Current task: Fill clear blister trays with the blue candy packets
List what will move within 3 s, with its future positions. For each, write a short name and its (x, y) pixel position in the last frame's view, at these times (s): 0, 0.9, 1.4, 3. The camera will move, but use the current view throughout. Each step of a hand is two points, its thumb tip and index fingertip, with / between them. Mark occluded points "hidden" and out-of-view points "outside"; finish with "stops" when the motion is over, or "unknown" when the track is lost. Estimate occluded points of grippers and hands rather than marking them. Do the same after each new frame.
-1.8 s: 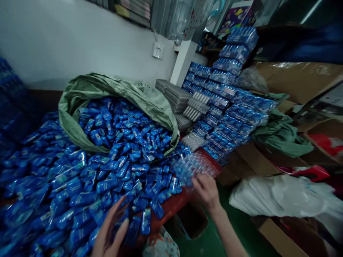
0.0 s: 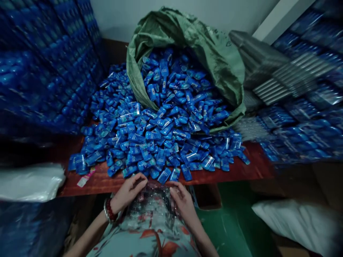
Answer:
clear blister tray: (156, 200) (145, 206) (148, 199) (96, 190)
left hand: (147, 183)/(146, 187) (117, 190)/(116, 186) (134, 200)/(133, 201) (84, 198)/(89, 203)
right hand: (170, 191)/(167, 185) (163, 185)/(162, 186) (162, 188)/(160, 187) (81, 170)/(82, 167)

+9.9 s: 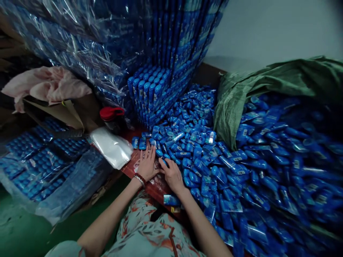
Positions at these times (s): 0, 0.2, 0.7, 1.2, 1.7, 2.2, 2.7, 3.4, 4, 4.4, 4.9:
blue candy packet: (167, 157) (167, 158) (163, 167) stops
blue candy packet: (143, 143) (143, 143) (137, 142) (138, 151) (140, 162) (148, 164) hidden hidden (152, 163) stops
blue candy packet: hidden hidden hidden hidden (148, 134) (156, 136) (160, 178) (159, 176) (161, 168) stops
blue candy packet: (136, 143) (136, 143) (136, 143) (136, 143) (136, 143) (136, 143) (136, 143) (136, 143) (134, 142) (134, 137) (146, 169)
blue candy packet: hidden hidden hidden hidden hidden hidden hidden hidden (159, 175) (167, 176) (158, 177)
left hand: (160, 166)/(155, 147) (162, 166)/(154, 148) (142, 141)/(139, 139) (142, 144)/(142, 138) (139, 163)/(142, 156) (146, 168)/(153, 167) (147, 168)/(157, 164) (149, 169)/(154, 168) (140, 145)/(138, 138) (136, 141)/(135, 137) (143, 170)/(149, 166)
right hand: (162, 168)/(158, 159) (166, 167)/(158, 157) (167, 172)/(157, 164) (151, 143)/(149, 139) (149, 152)/(150, 142) (158, 140)/(159, 136) (165, 184)/(162, 176) (166, 185)/(160, 177) (166, 181)/(159, 173) (169, 181)/(166, 173) (163, 182)/(159, 176)

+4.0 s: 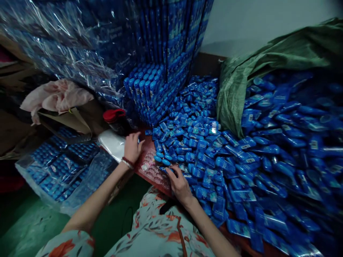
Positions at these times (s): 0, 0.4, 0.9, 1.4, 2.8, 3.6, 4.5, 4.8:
blue candy packet: (137, 140) (136, 135) (151, 164) (154, 160) stops
blue candy packet: (163, 169) (171, 170) (163, 171) (163, 164) stops
blue candy packet: hidden hidden hidden hidden (132, 159) (150, 169) (151, 164) (150, 162)
blue candy packet: hidden hidden hidden hidden hidden (163, 174) (160, 167) hidden
left hand: (144, 143)/(142, 137) (139, 139)/(138, 136) (149, 166)/(154, 162) (153, 166)/(159, 161) (132, 159)/(132, 153) (145, 174)/(155, 168) (148, 169)/(156, 162) (148, 167)/(155, 162)
right hand: (172, 176)/(164, 167) (175, 175)/(172, 167) (170, 176)/(164, 170) (163, 169)/(160, 162) unknown

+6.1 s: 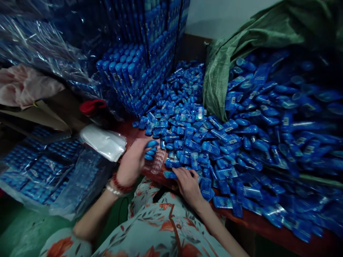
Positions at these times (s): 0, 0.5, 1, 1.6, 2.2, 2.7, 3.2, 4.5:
blue candy packet: (170, 174) (150, 163) (148, 163) stops
blue candy packet: hidden hidden hidden hidden hidden (139, 169) (135, 163) (135, 161)
blue candy packet: hidden hidden hidden hidden (183, 178) (166, 173) (145, 167) (144, 166)
left hand: (148, 149)/(154, 143) (128, 161)/(136, 155) (132, 164)/(143, 160) (131, 162)/(143, 157) (172, 166)/(170, 158) (132, 176)/(139, 167) (132, 172)/(142, 166) (171, 171)/(178, 161)
right hand: (177, 177)/(172, 169) (154, 167)/(150, 161) (144, 169)/(143, 166) (150, 168)/(146, 161) (188, 176)/(184, 167) (171, 178)/(169, 166) (147, 173)/(144, 168) (193, 166)/(202, 153)

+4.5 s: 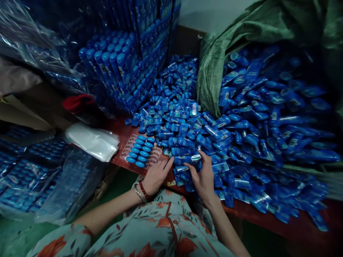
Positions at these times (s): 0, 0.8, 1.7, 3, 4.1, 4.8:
blue candy packet: (179, 160) (126, 131) (129, 139) stops
blue candy packet: (193, 158) (168, 153) (156, 148) (155, 145) stops
blue candy packet: hidden hidden hidden hidden (117, 147) (128, 143)
left hand: (166, 168)/(173, 158) (127, 132)/(128, 129) (123, 138)/(131, 136) (127, 140)/(134, 133) (111, 148)/(112, 142) (126, 147)/(134, 143)
right hand: (188, 162)/(197, 149) (172, 158)/(169, 152) (162, 152)/(159, 146) (160, 145)/(157, 138) (160, 159)/(157, 156) (155, 154)/(152, 154)

